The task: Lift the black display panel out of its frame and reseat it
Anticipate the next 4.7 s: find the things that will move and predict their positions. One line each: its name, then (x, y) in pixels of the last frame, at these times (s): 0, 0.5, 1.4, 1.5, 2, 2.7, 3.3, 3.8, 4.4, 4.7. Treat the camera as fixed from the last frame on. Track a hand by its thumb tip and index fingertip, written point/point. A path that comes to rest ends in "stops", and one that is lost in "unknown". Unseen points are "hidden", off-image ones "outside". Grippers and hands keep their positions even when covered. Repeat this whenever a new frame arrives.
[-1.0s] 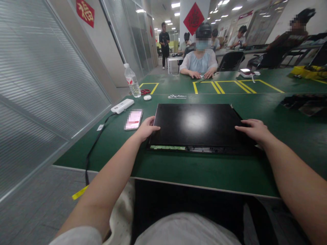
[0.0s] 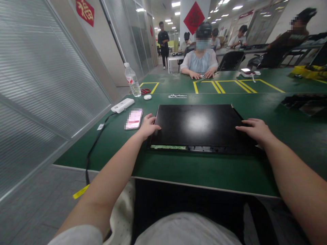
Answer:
left hand: (160, 128)/(160, 121) (163, 127)/(159, 121) (164, 127)/(160, 123) (164, 127)/(161, 123) (164, 127)/(161, 122) (162, 126)/(158, 118) (167, 136)/(169, 125) (163, 127)/(163, 119) (155, 124)/(158, 123) (157, 121)/(156, 115)
right hand: (236, 126)/(240, 123) (236, 126)/(240, 124) (239, 126)/(241, 127) (239, 126)/(241, 126) (239, 127)/(240, 126) (238, 127)/(240, 123) (231, 129)/(227, 124) (232, 130)/(228, 124) (241, 127)/(242, 123) (241, 127)/(241, 123)

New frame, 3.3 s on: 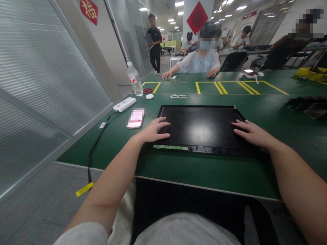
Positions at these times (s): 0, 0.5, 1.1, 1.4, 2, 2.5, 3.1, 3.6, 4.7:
left hand: (169, 135)/(171, 125) (165, 127)/(165, 119) (157, 124)/(160, 122) (159, 121)/(158, 115) (162, 124)/(156, 115) (161, 126)/(156, 116) (161, 125)/(156, 116) (161, 125)/(156, 116) (162, 118)/(157, 113)
right hand: (233, 130)/(230, 125) (234, 131)/(231, 126) (244, 128)/(244, 124) (243, 128)/(244, 125) (243, 128)/(244, 125) (243, 128)/(243, 126) (242, 128)/(243, 126) stops

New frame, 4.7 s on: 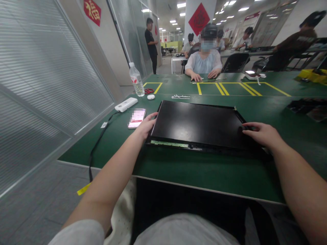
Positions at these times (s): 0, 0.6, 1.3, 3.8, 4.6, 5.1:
black display panel: (200, 125) (198, 124) (201, 120) hidden hidden (273, 117)
left hand: (163, 119)/(158, 113) (159, 114)/(160, 116) (163, 118)/(160, 108) (160, 126)/(162, 121) stops

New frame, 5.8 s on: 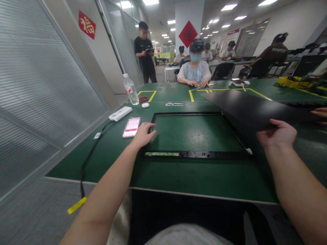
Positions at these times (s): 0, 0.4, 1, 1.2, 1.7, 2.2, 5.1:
black display panel: (253, 108) (221, 116) (199, 126) (188, 126) (188, 126) (189, 127) (193, 132)
left hand: (155, 132)/(156, 127) (147, 120)/(148, 119) (148, 124)/(153, 118) (144, 121)/(148, 113) (146, 122)/(149, 116) (148, 123)/(148, 117) (155, 131)/(155, 127)
right hand: (269, 121)/(276, 116) (265, 120)/(269, 118) (242, 125)/(238, 122) (241, 126)/(233, 123) (240, 126)/(235, 124) (239, 125)/(237, 123) (236, 130)/(235, 132)

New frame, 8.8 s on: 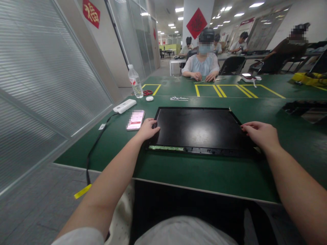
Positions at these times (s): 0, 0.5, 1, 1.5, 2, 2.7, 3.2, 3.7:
left hand: (159, 128)/(158, 123) (159, 128)/(158, 123) (157, 127)/(156, 120) (154, 126)/(155, 123) (154, 123)/(158, 121) (155, 120)/(154, 115) (159, 119)/(150, 115) (156, 123)/(159, 118)

